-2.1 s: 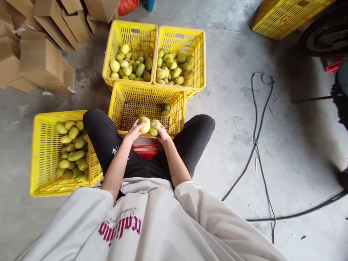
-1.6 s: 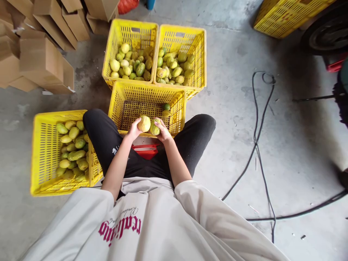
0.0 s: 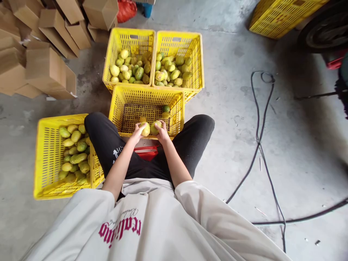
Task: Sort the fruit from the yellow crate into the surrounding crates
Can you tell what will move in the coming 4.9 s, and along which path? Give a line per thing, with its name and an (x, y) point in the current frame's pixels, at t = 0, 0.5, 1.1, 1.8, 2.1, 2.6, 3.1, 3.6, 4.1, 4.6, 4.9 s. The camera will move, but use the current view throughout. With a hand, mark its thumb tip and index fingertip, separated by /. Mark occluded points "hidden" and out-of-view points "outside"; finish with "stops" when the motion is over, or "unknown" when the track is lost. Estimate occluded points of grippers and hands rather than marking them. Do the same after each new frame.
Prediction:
left hand: (148, 122)/(141, 124) (148, 118)/(145, 120) (139, 119)/(141, 118) (145, 121)/(143, 120) (138, 119)/(140, 118) (148, 121)/(144, 122) (147, 119)/(142, 120) (145, 118)/(144, 122) (151, 123)/(145, 122) (142, 118)/(142, 120) (147, 119)/(144, 119)
right hand: (154, 123)/(159, 121) (151, 123)/(156, 123) (153, 123)/(156, 123) (151, 123)/(155, 123) (156, 123)/(156, 120) (153, 121)/(158, 122) (152, 123)/(155, 121) (155, 119)/(156, 123) (150, 124)/(154, 124) (152, 122)/(155, 122) (147, 125)/(153, 123)

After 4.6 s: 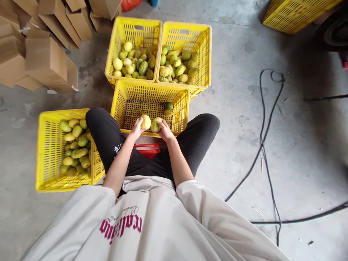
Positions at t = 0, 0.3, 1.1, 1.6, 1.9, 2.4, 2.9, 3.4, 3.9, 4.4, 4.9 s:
left hand: (145, 115)/(144, 116) (150, 116)/(147, 116) (141, 111)/(141, 113) (149, 118)/(146, 118) (149, 119)/(144, 117) (151, 119)/(145, 118) (148, 118)/(146, 121) (151, 121)/(148, 117) (150, 117)/(148, 118) (145, 116)/(141, 113) (152, 119)/(144, 119)

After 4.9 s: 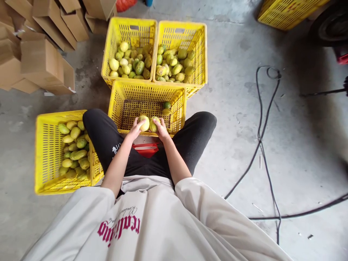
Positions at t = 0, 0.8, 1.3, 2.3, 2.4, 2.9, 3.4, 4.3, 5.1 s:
left hand: (150, 118)/(142, 119) (144, 118)/(140, 116) (138, 115)/(142, 112) (139, 114)/(142, 115) (139, 115)/(141, 114) (147, 117)/(143, 118) (143, 116)/(141, 115) (143, 115)/(141, 118) (150, 122)/(145, 121)

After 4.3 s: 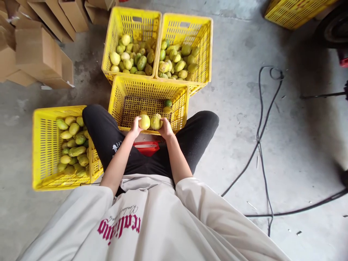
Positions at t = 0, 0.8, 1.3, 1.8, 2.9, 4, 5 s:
left hand: (143, 113)/(141, 116) (151, 120)/(145, 119) (154, 118)/(145, 118) (145, 115)/(141, 116) (149, 115)/(144, 116) (139, 111)/(143, 111) (147, 117)/(145, 116)

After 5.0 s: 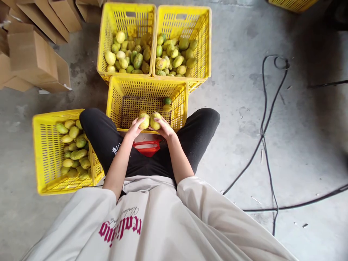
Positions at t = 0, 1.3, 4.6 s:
yellow mango: (144, 121) (142, 109) (137, 115)
yellow-green mango: (156, 121) (158, 104) (150, 105)
left hand: (146, 117)/(144, 116) (146, 101)/(139, 100) (139, 109)/(132, 106)
right hand: (152, 118)/(153, 115) (151, 103)/(158, 99) (143, 112)/(148, 95)

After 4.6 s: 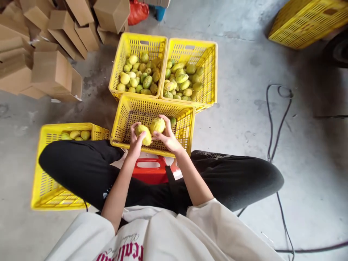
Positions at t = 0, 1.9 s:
yellow-green mango: (157, 127) (167, 144)
right hand: (150, 134)/(156, 117) (169, 133)/(167, 138)

